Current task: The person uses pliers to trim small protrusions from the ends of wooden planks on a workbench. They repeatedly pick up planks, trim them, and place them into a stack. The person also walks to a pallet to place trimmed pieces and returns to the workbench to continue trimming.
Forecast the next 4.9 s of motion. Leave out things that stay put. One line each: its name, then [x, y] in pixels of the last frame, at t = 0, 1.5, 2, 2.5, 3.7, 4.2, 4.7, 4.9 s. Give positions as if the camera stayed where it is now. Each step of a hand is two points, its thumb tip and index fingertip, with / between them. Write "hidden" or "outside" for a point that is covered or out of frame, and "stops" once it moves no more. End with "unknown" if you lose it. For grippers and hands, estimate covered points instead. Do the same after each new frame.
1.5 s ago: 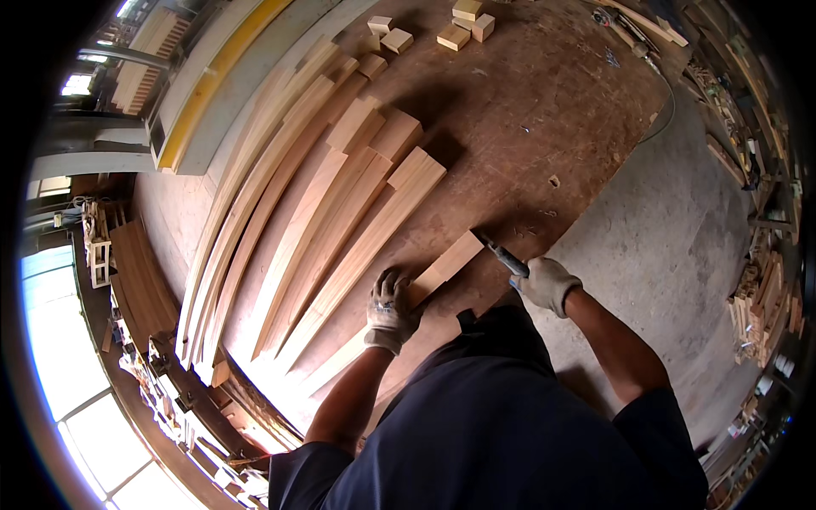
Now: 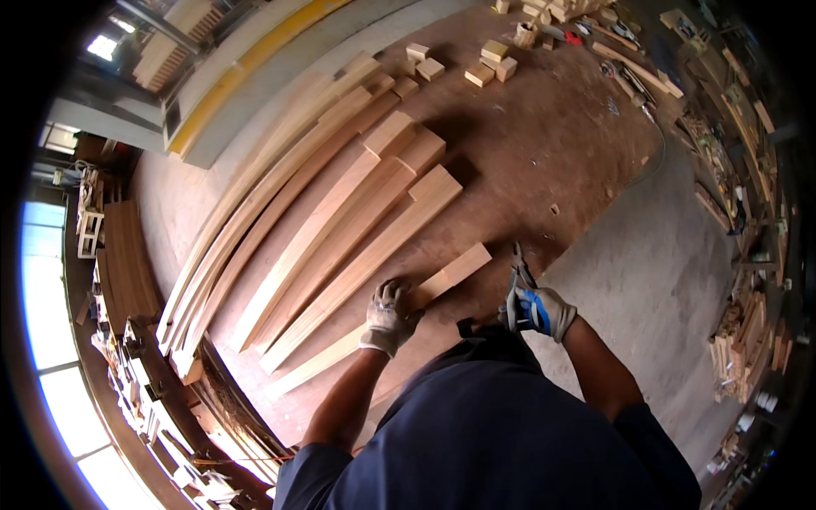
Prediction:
metal pliers: [520, 274] [515, 300] [519, 307] [518, 298] [468, 244] [450, 224] [476, 260] [502, 289]
wooden plank with end block: [389, 319] [385, 318] [404, 340] [389, 306] [378, 258] [383, 271] [389, 286] [411, 305]
wooden plank with end block: [363, 265] [370, 267] [381, 322] [375, 293] [363, 248] stops
left hand: [423, 312]/[410, 285] [369, 295]/[356, 274] [409, 359]/[398, 334] [393, 315]/[375, 277] [405, 275]/[389, 243] unknown
right hand: [521, 286]/[510, 300] [511, 315]/[505, 326] [512, 315]/[510, 323] [511, 315]/[509, 324] [465, 258]/[464, 265] [443, 235]/[444, 243] [477, 274]/[472, 287] [501, 306]/[496, 314]

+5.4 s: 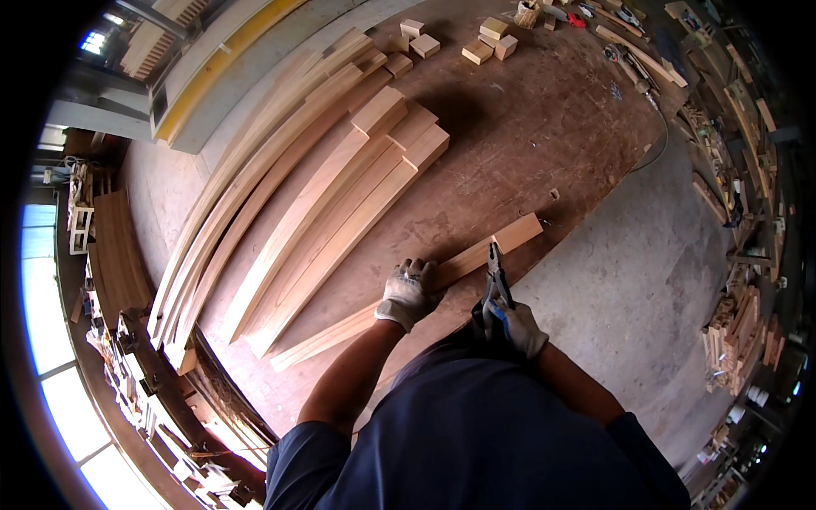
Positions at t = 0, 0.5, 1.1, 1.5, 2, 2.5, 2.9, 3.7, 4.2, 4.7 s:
metal pliers: [496, 277] [502, 277] [507, 282] [493, 278] [496, 286] [511, 287] [538, 292] [521, 283] [508, 278] [509, 277]
wooden plank with end block: [411, 293] [412, 294] [411, 296] [412, 294] [416, 299] [415, 297] [416, 290] [380, 313] stops
left hand: [441, 289]/[434, 263] [441, 290]/[434, 265] [441, 290]/[433, 266] [441, 290]/[433, 266] [445, 292]/[441, 268] [442, 291]/[441, 268] [444, 289]/[437, 261] [418, 309]/[402, 280] stops
right hand: [493, 300]/[487, 314] [500, 300]/[492, 311] [507, 310]/[504, 322] [489, 295]/[472, 305] [490, 292]/[472, 302] [512, 306]/[498, 317] [550, 312]/[547, 326] [520, 308]/[520, 316] [514, 299]/[523, 294] [514, 298]/[522, 296]

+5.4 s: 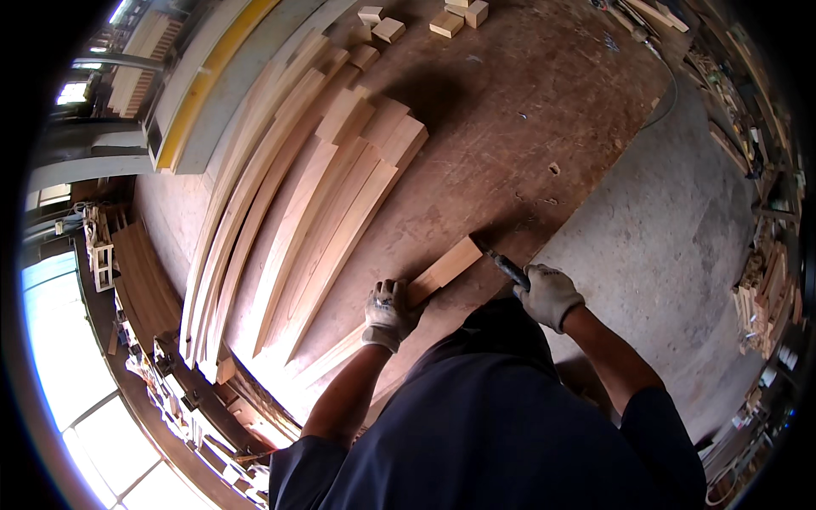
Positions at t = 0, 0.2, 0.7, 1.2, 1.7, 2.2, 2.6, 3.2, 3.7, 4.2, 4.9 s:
metal pliers: [509, 268] [508, 269] [512, 267] [517, 244] [545, 131] stops
wooden plank with end block: [390, 307] [391, 308] [394, 308] [392, 312] [376, 320] [331, 263] [318, 242] [384, 299] [364, 269] [344, 282] [344, 282]
wooden plank with end block: [298, 204] [298, 204] [298, 204] [298, 204] [298, 204] [298, 204] [304, 222] [373, 280] [353, 253] [333, 271] [333, 271]
left hand: [425, 301]/[406, 281] [426, 301]/[407, 282] [427, 300]/[408, 283] [427, 300]/[407, 282] [399, 319]/[380, 299] [345, 278]/[321, 262] [322, 258]/[275, 227] [394, 309]/[357, 273] [379, 284]/[348, 262] [356, 308]/[361, 305] [391, 345]/[390, 341]
right hand: [519, 288]/[530, 281] [519, 293]/[529, 287] [517, 291]/[521, 300] [520, 265]/[512, 271] [547, 212]/[559, 185] [529, 267]/[539, 237] [528, 273]/[540, 238] [527, 272]/[540, 239] [528, 272]/[540, 236] [525, 275]/[540, 233] [505, 259]/[503, 232]

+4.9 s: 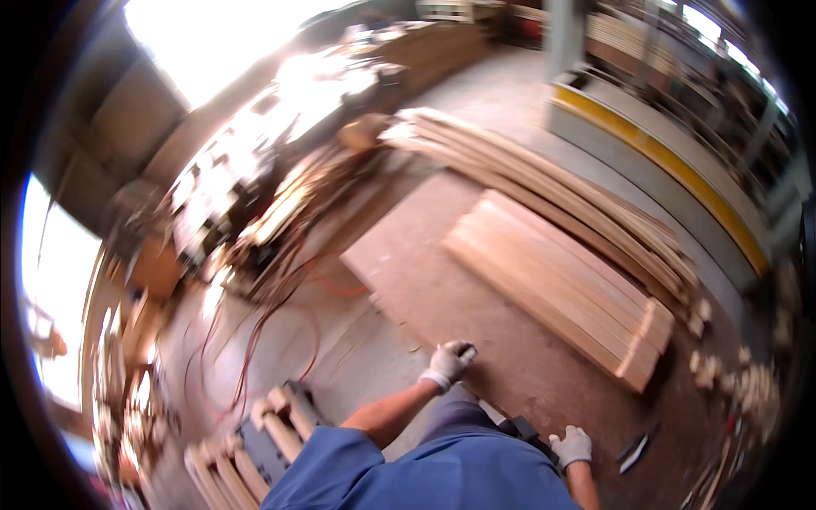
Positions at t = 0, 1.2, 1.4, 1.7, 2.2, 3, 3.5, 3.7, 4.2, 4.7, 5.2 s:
wooden plank with end block: [542, 312] [542, 312] [542, 312] [542, 312] [542, 312] [542, 312] [542, 312] [542, 312] [544, 317] [540, 320] [512, 360]
wooden plank with end block: [557, 292] [557, 292] [557, 292] [557, 292] [557, 292] [557, 292] [557, 292] [557, 292] [557, 299] [553, 300] [527, 342]
wooden plank with end block: [549, 302] [549, 302] [549, 302] [549, 302] [549, 302] [549, 302] [549, 302] [549, 302] [552, 308] [547, 310] [521, 351]
left hand: [473, 352]/[471, 349] [413, 441]/[411, 439] [404, 459]/[403, 459] [408, 459]/[408, 460] [432, 431]/[429, 428] [471, 326]/[465, 314] [449, 237]/[442, 230] [458, 238]/[454, 240] [458, 234]/[453, 232] [457, 239]/[456, 229] [423, 277]/[413, 264]
right hand: [551, 438]/[567, 432] [539, 425]/[563, 397] [539, 424]/[563, 397] [537, 423]/[562, 398] [535, 424]/[552, 406] [530, 419]/[548, 411] [535, 408]/[551, 407] [572, 401]/[590, 403] [638, 368]/[652, 374] [638, 368]/[644, 377] [612, 410]/[619, 418]

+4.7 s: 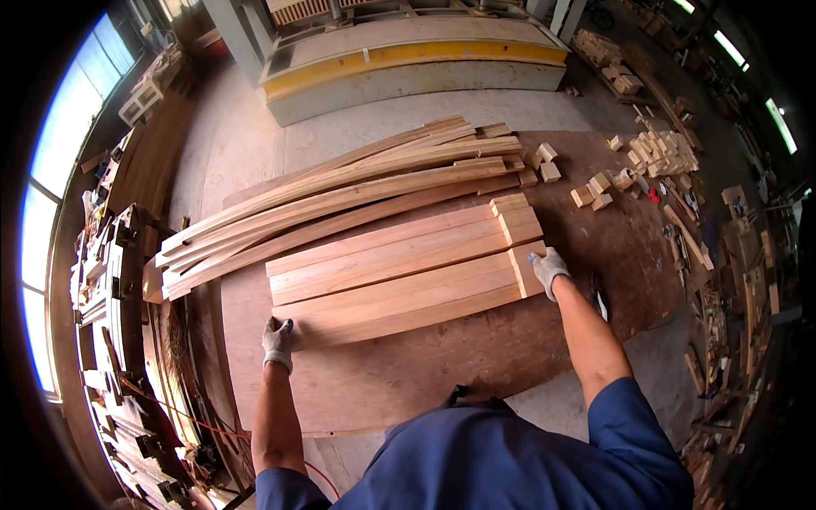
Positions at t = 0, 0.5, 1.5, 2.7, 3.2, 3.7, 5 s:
wooden plank with end block: [413, 319] [429, 373] [442, 376] [429, 407] [467, 434] [503, 461] [476, 507]
wooden plank with end block: [405, 289] [424, 346] [437, 351] [426, 378] [483, 411] hidden hidden
wooden plank with end block: [409, 305] [426, 360] [439, 363] [428, 392] [475, 422] hidden hidden
bundle of wooden planks with end blocks: [400, 252] [400, 252] [400, 252] [407, 249] [410, 261] [426, 299] [496, 392]
left hand: [290, 323]/[282, 315] [303, 382]/[286, 378] [422, 391]/[420, 345] [421, 279]/[422, 221] [416, 290]/[419, 237] [407, 334]/[416, 276] [504, 433]/[509, 398]
right hand: [531, 256]/[543, 253] [545, 309]/[558, 303] [456, 371]/[435, 337] [452, 406]/[434, 357] [479, 463]/[508, 420] outside/[473, 497] outside

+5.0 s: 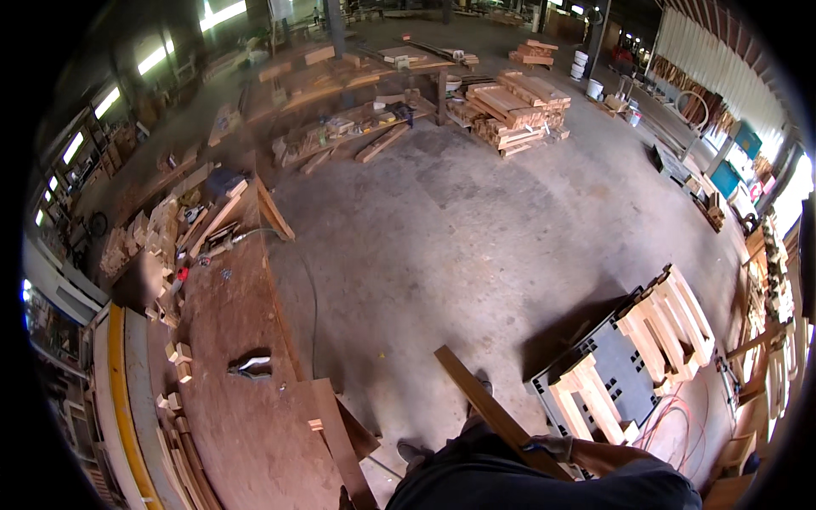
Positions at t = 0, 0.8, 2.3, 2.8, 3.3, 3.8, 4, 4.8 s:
wooden plank with end block: [502, 421] [544, 331] [579, 182] [591, 150] [602, 133] [607, 118] [609, 113] [610, 104]
bundle of wooden planks with end blocks: [344, 459] [436, 343] [522, 159] [537, 140] [558, 117] [571, 112] [573, 105] [589, 95]
left hand: [381, 450]/[359, 433] [458, 333]/[440, 336] [520, 166]/[516, 174] [534, 142]/[531, 150] [561, 119]/[555, 127] [572, 113]/[569, 121] [574, 107]/[573, 114] [591, 98]/[587, 103]
right hand: [522, 441]/[517, 445] [572, 358]/[561, 359] [594, 192]/[588, 199] [601, 155]/[597, 161] [611, 137]/[606, 140] [617, 120]/[612, 124] [616, 114]/[612, 119] [621, 106]/[618, 110]

